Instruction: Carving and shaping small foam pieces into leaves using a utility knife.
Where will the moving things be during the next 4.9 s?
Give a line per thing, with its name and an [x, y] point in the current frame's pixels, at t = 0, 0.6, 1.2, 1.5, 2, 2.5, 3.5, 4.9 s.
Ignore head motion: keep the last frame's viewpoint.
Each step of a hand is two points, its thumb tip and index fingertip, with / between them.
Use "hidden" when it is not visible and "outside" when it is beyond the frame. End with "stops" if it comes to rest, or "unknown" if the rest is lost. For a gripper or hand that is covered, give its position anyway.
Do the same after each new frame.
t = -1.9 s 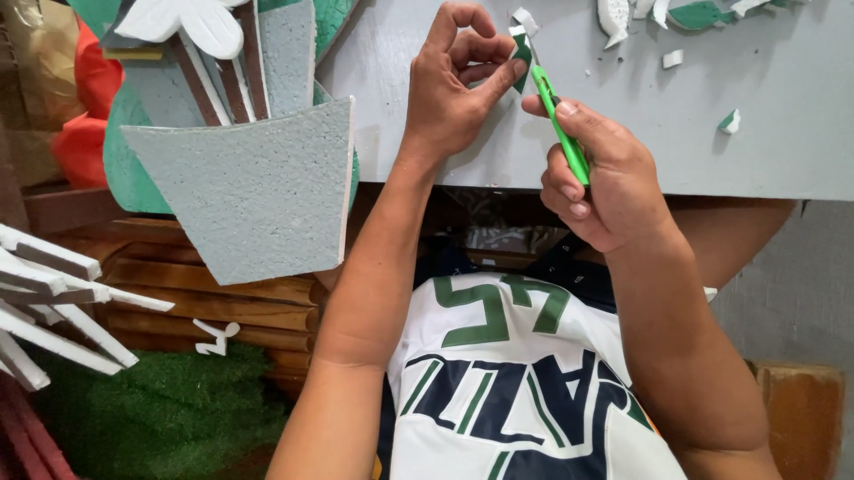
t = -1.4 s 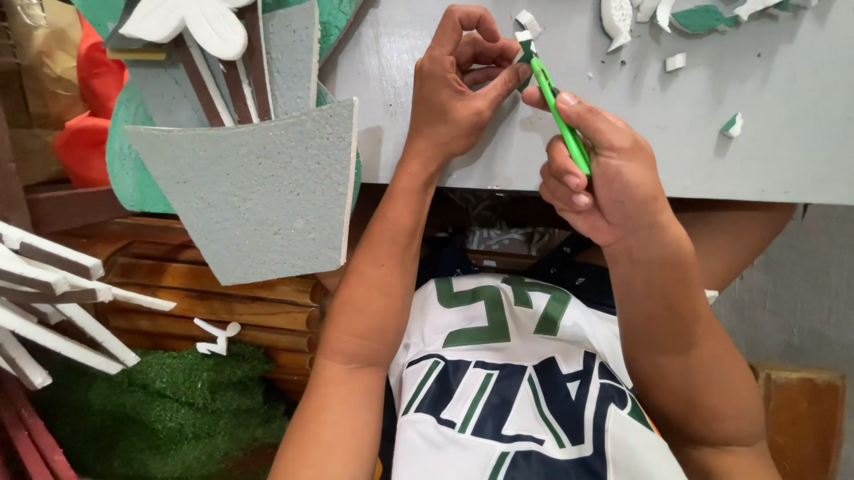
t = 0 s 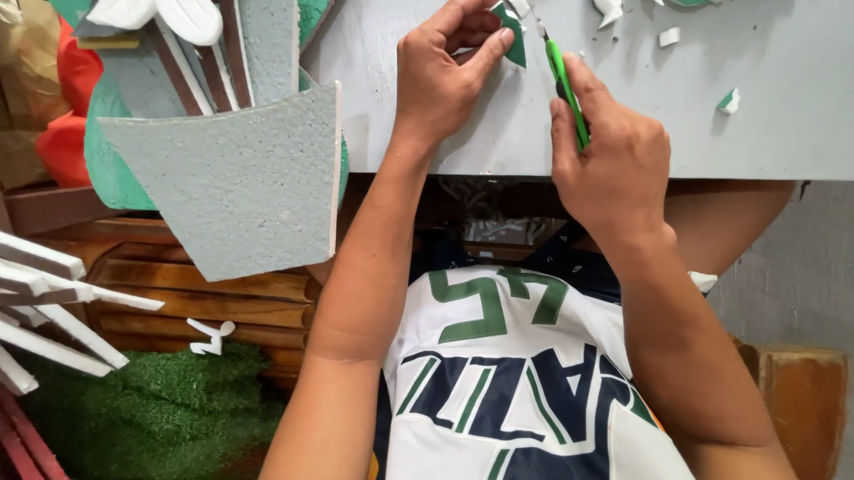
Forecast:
green utility knife: [563, 85] [553, 89] [544, 86] [580, 129] [629, 133] [595, 189] [602, 190] [536, 62]
small green and white foam leaf: [512, 35] [514, 40] [512, 43] [516, 39] [512, 29] [509, 22] [513, 14] [504, 15]
left hand: [510, 36]/[502, 2] [510, 36]/[505, 25] [510, 37]/[504, 24] [510, 27]/[504, 19] [506, 24]/[498, 5] [500, 16]/outside [504, 22]/outside [505, 28]/outside
right hand: [562, 104]/[567, 57] [556, 108]/[555, 64] [542, 101]/[544, 58] [576, 148]/[579, 113] [623, 168]/[630, 114] [605, 184]/[576, 126] [608, 190]/[569, 143] [544, 95]/[541, 44]

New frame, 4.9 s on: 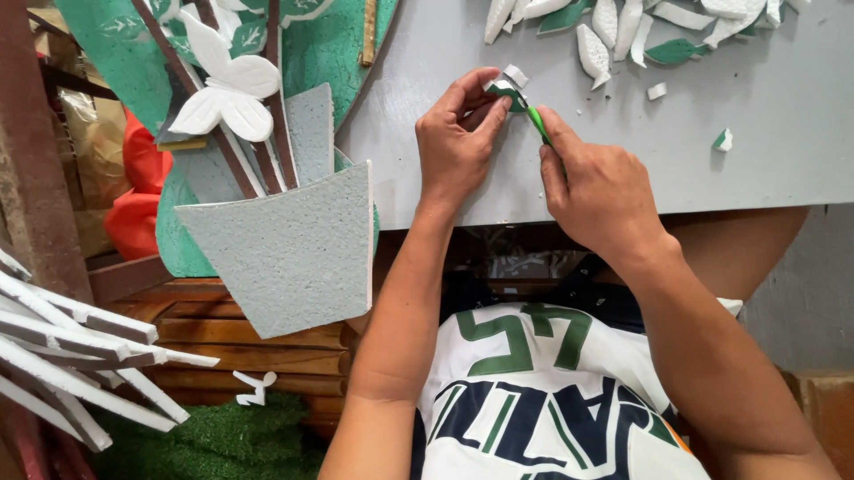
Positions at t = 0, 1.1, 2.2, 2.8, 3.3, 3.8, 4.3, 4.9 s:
green utility knife: [539, 127] [535, 126] [539, 131] [567, 107] [600, 211] [677, 163] outside outside
small green and white foam leaf: [507, 93] [508, 96] [504, 94] [501, 91] [472, 50] [473, 27] stops
left hand: [509, 103]/[498, 73] [512, 108]/[501, 76] [512, 107]/[497, 74] [496, 92]/[484, 72] [462, 56]/[441, 22] [497, 23]/outside [468, 87]/[471, 104] [570, 246]/[554, 252]
right hand: [549, 154]/[542, 112] [546, 155]/[539, 112] [556, 165]/[546, 122] [537, 126]/[552, 80] [585, 235]/[580, 229] [645, 171]/[637, 161] outside outside

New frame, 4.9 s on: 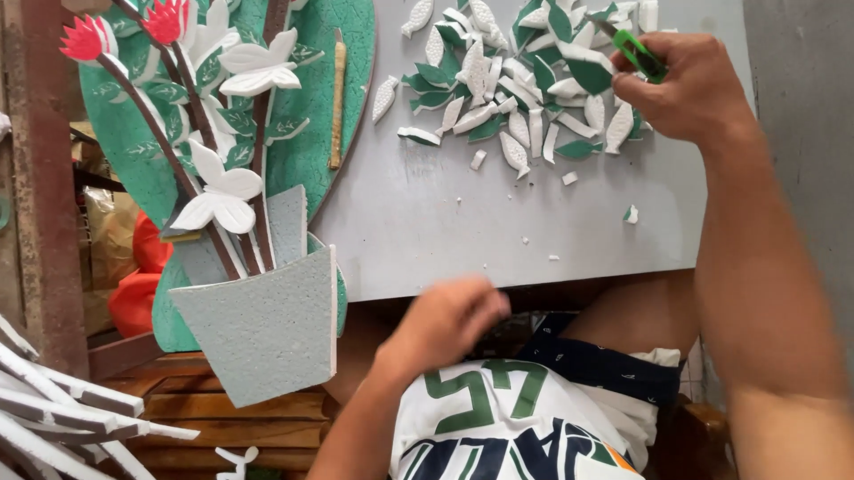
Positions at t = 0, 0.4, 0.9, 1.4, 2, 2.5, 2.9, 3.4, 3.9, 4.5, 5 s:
green utility knife: [636, 53] [576, 168] [518, 218] [502, 222] [485, 204] [476, 205] [476, 199] [477, 195] [480, 196] [482, 196] [484, 202]
larger green and white foam piece: [587, 69] [531, 170] [477, 212] [456, 199] [462, 183] [460, 186] stops
left hand: [502, 307]/[492, 313] [496, 304]/[496, 287] [484, 238]/[470, 201] [458, 210]/[447, 184] [460, 185]/[451, 168] [463, 188]/[456, 174] [460, 191]/[458, 179] stops
right hand: [623, 77]/[619, 75] [552, 184]/[547, 172] [494, 236]/[493, 229] [504, 240]/[493, 211] [499, 233]/[486, 193] [491, 232]/[477, 194] [494, 227]/[480, 188] [496, 222]/[481, 185] [502, 223]/[485, 187] [503, 224]/[486, 187] [503, 229]/[489, 193]

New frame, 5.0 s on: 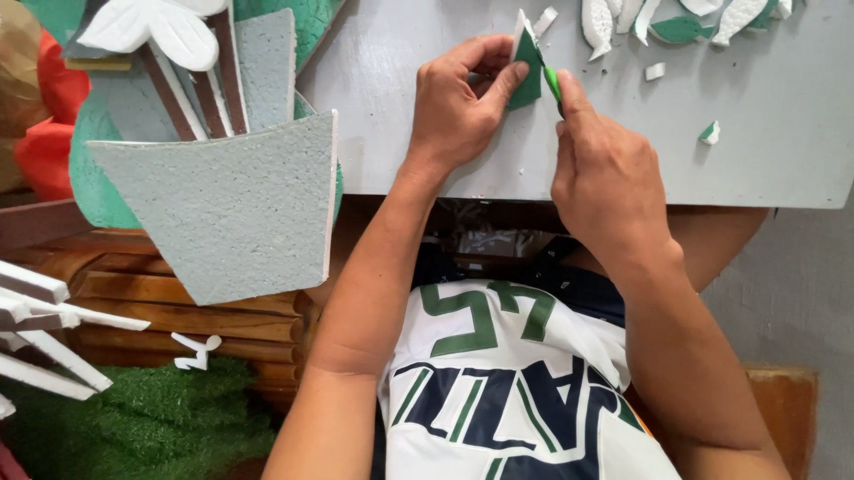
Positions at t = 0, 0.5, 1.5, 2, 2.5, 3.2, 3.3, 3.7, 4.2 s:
green utility knife: [552, 87] [553, 98] [551, 102] [551, 114] [552, 112] [561, 119] [604, 137] [563, 142] [562, 129]
larger green and white foam piece: [526, 63] [525, 60] [524, 61] [524, 61] [526, 62] [525, 57] [519, 51] [506, 32] [501, 35]
left hand: [525, 68]/[521, 49] [524, 67]/[520, 45] [527, 72]/[520, 46] [526, 75]/[518, 46] [527, 75]/[521, 48] [526, 70]/[517, 45] [520, 66]/[507, 38] [509, 49]/[479, 14] [516, 59]/[494, 10]
right hand: [568, 129]/[564, 73] [566, 139]/[564, 84] [560, 128]/[554, 82] [562, 136]/[538, 106] [565, 134]/[554, 153] [581, 147]/[549, 112] [609, 159]/[601, 113] [569, 133]/[547, 125] [570, 116]/[541, 105]

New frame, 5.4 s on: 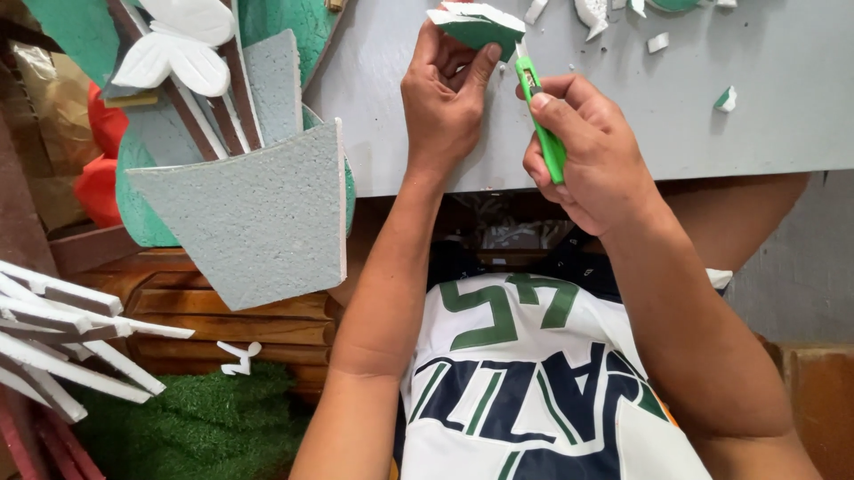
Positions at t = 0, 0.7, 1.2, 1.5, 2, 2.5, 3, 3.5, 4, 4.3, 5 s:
green utility knife: [539, 113] [536, 110] [536, 104] [536, 109] [542, 110] [597, 50] [651, 101] [566, 107] [540, 102] [539, 105] [526, 86]
larger green and white foam piece: [479, 29] [486, 31] [489, 30] [488, 30] [498, 35] [499, 41] [494, 46] [495, 60] stops
left hand: [497, 48]/[478, 31] [503, 55]/[477, 2] [504, 54]/outside [507, 53]/[487, 17] [512, 58]/[491, 1] [512, 63]/outside [514, 68]/outside [506, 57]/[486, 54] [504, 50]/[513, 39] stops
right hand: [537, 96]/[533, 102] [531, 95]/[531, 101] [528, 86]/[529, 93] [531, 95]/[533, 99] [537, 95]/[536, 98] [574, 71]/[573, 49] [619, 137]/[619, 139] [561, 130]/[577, 68] [541, 125]/[542, 67] [541, 128]/[542, 71] [532, 122]/[532, 66]

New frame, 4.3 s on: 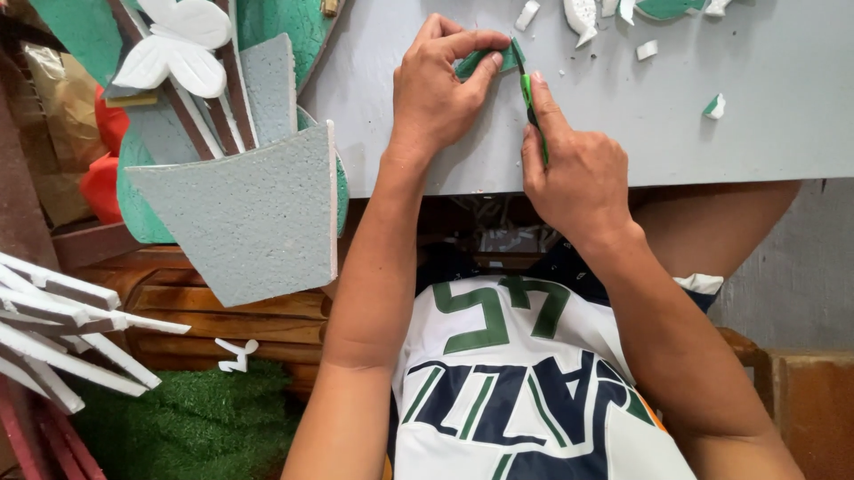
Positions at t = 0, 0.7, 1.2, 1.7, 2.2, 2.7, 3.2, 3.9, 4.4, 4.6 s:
green utility knife: [532, 109] [520, 91] [593, 181] [536, 59] [574, 130] [515, 134] [522, 123] [530, 94] [574, 79] [558, 100]
larger green and white foam piece: [486, 61] [487, 64] [485, 72] [475, 65] [486, 67] [484, 67] [490, 48] [499, 45] [491, 41] [483, 42]
left hand: [498, 55]/[508, 44] [500, 60]/[506, 48] [494, 71]/[498, 40] [472, 82]/[468, 58] [487, 78]/[478, 52] [487, 81]/[478, 56] [490, 65]/[485, 46] [496, 61]/[491, 41] [492, 58]/[484, 37] [483, 54]/[479, 29]
right hand: [534, 133]/[535, 76] [526, 126]/[526, 72] [592, 212]/[596, 167] [528, 80]/[547, 83] [569, 130]/[576, 76] [509, 138]/[514, 80] [516, 128]/[518, 73] [531, 103]/[511, 58] [566, 75]/[562, 20] [551, 97]/[561, 48]

